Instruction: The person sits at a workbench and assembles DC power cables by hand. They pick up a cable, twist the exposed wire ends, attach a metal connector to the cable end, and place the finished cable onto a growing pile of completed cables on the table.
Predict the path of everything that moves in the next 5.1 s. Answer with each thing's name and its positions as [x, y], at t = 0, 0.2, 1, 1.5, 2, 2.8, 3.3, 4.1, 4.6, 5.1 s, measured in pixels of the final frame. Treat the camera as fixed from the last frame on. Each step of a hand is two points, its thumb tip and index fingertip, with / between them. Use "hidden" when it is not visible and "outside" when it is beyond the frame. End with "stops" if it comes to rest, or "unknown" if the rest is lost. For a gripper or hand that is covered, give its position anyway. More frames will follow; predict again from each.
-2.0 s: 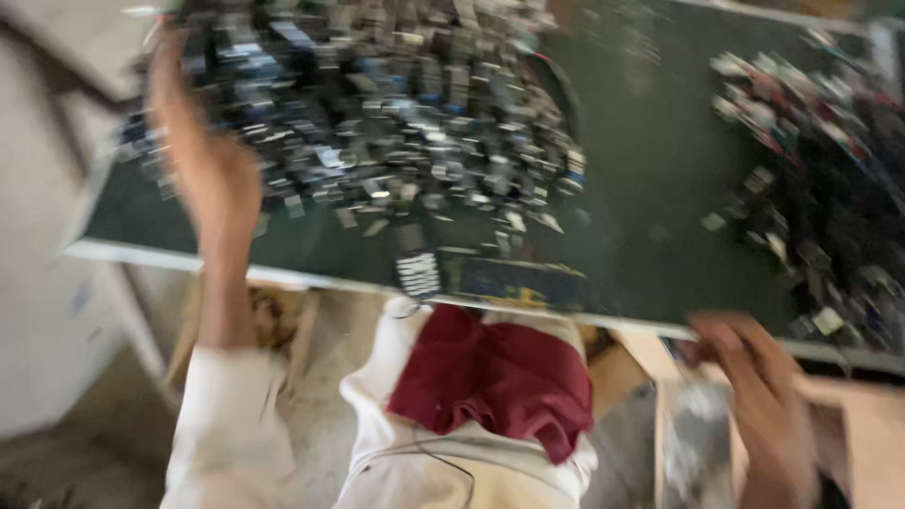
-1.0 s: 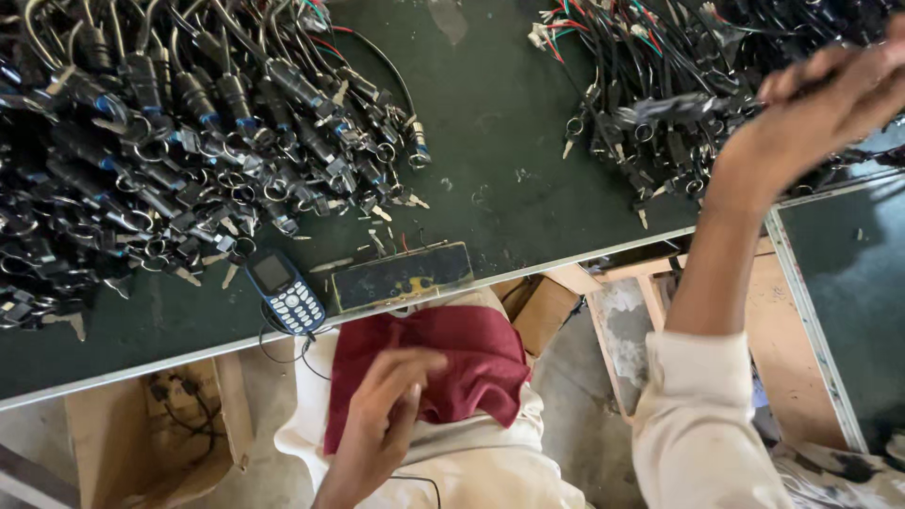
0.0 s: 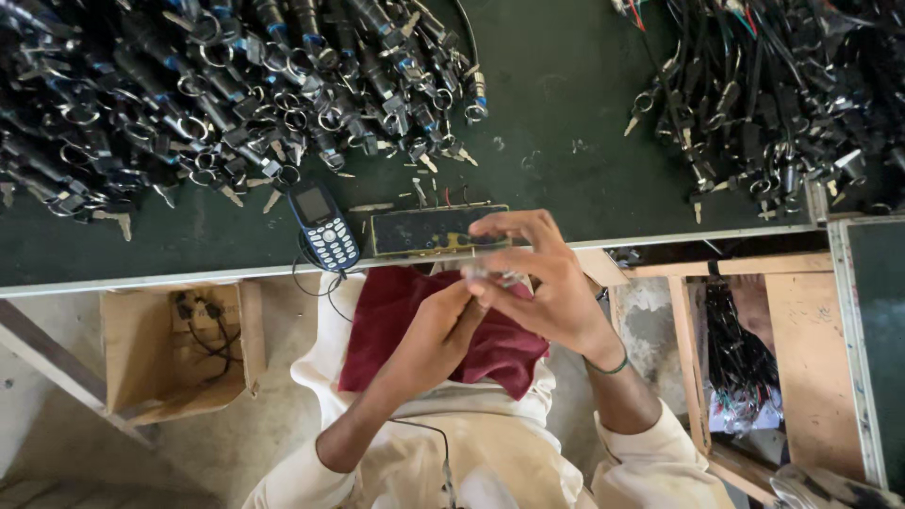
black key switch with cable and white connectors: [471, 290] [461, 292] [447, 327] [457, 336] [459, 342] [455, 350] [456, 350] [454, 364] [458, 356] [472, 352]
left hand: [485, 302]/[498, 293] [466, 278]/[489, 277] [459, 268]/[477, 278] [475, 282]/[477, 271] [475, 281]/[477, 279] [474, 286]/[480, 294] [470, 289]/[477, 285] [474, 299]/[477, 301] [455, 277]/[459, 289] [454, 272]/[449, 274]
right hand: [476, 287]/[476, 263] [500, 298]/[503, 284] [477, 267]/[456, 265] [489, 257]/[483, 263] [481, 264]/[484, 268] [488, 283]/[484, 276] [479, 281]/[476, 284] [471, 282]/[467, 286] [499, 280]/[484, 283] [502, 279]/[488, 284]

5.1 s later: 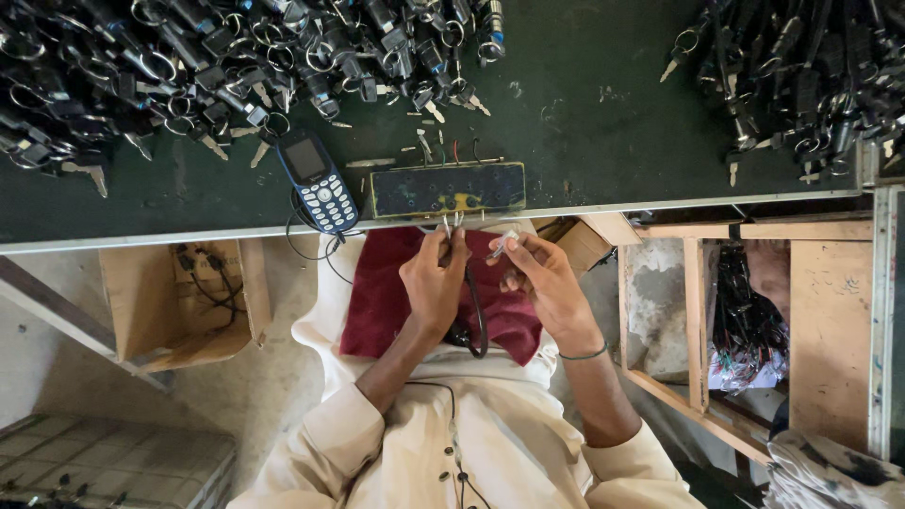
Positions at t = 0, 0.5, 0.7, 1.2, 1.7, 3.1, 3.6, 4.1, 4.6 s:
black key switch with cable and white connectors: [478, 320] [482, 319] [482, 318] [481, 316] [479, 320] [477, 307] [477, 308] [470, 310] [457, 308]
left hand: [461, 235]/[455, 236] [471, 236]/[460, 235] [466, 240]/[460, 236] [467, 239]/[454, 238] [465, 238]/[450, 238] [442, 242]/[444, 247] [437, 243]/[439, 254] [433, 235]/[435, 243] [432, 229]/[440, 239]
right hand: [513, 243]/[497, 248] [509, 239]/[497, 252] [484, 243]/[482, 261] [481, 231]/[479, 254] [478, 227]/[472, 247] [463, 229]/[460, 236] [462, 228]/[460, 236] [464, 230]/[460, 234] [462, 320]/[432, 317]

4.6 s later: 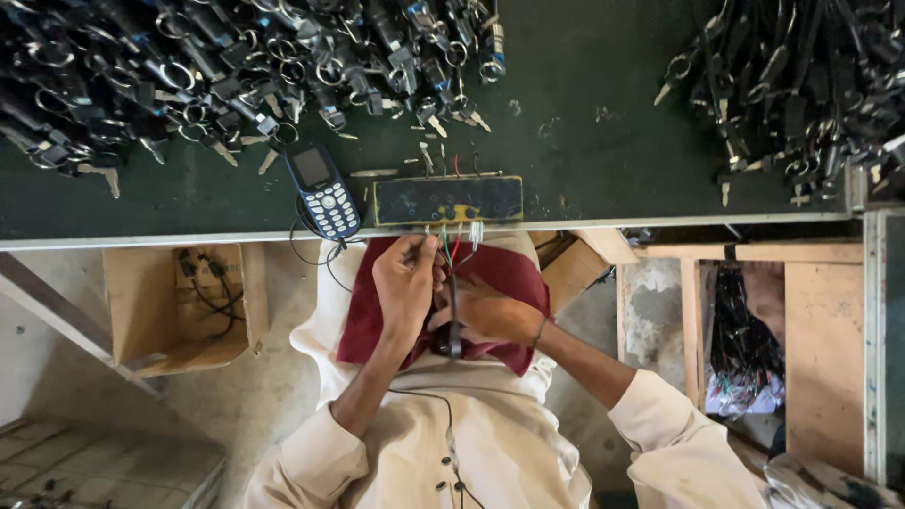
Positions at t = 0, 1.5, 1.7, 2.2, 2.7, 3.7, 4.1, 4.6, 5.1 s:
black key switch with cable and white connectors: [454, 318] [440, 290] [441, 291] [440, 276] [443, 263] [449, 268] [442, 273] [455, 226] outside
left hand: [432, 240]/[439, 249] [482, 319]/[482, 299] [481, 317]/[488, 294] [493, 303]/[491, 264] [485, 289]/[480, 258] [473, 295]/[477, 266] [473, 305]/[480, 276] [472, 244]/[463, 192] [195, 56]/outside
right hand: [458, 331]/[429, 327] [515, 324]/[520, 304] [546, 325]/[534, 300] [551, 260]/[540, 230] [544, 246]/[540, 217] [554, 289]/[526, 251] [514, 312]/[521, 296] [750, 266]/[718, 255] [646, 267]/[615, 267]

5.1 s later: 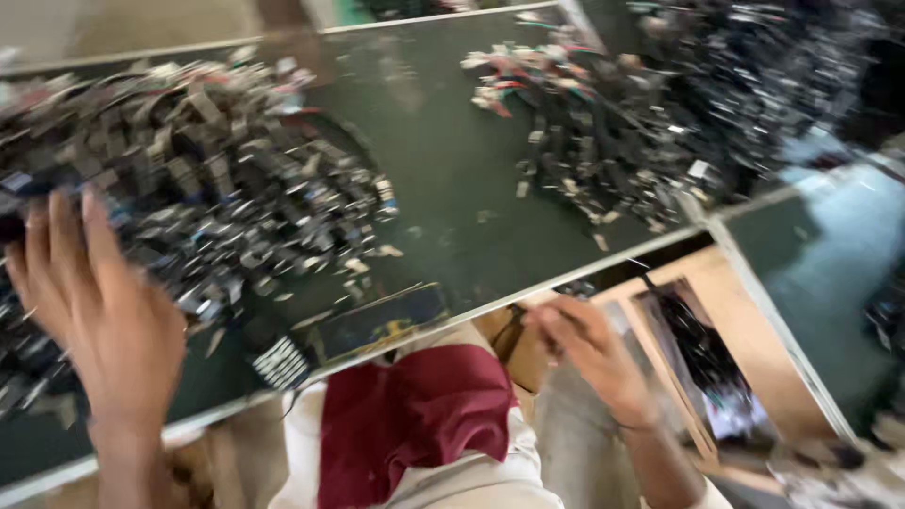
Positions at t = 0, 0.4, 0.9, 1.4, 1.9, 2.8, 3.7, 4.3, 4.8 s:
black key switch with cable and white connectors: hidden [540, 157] [551, 172] [414, 295] [427, 370] [416, 385] [440, 374] [434, 375] [424, 382]
left hand: [143, 280]/[97, 208] [425, 416]/[436, 395] [403, 470]/[407, 437] [397, 302]/[391, 266] [423, 362]/[434, 372] [415, 371]/[426, 379] [436, 380]/[432, 372] [430, 385]/[429, 375] [423, 381]/[424, 376]
right hand: [551, 319]/[532, 328] [570, 207]/[562, 201] [565, 198]/[572, 188] [427, 356]/[412, 368] [452, 350]/[445, 348] [445, 377]/[436, 375] [440, 361]/[443, 361] [437, 357]/[430, 361] [443, 358]/[433, 360]

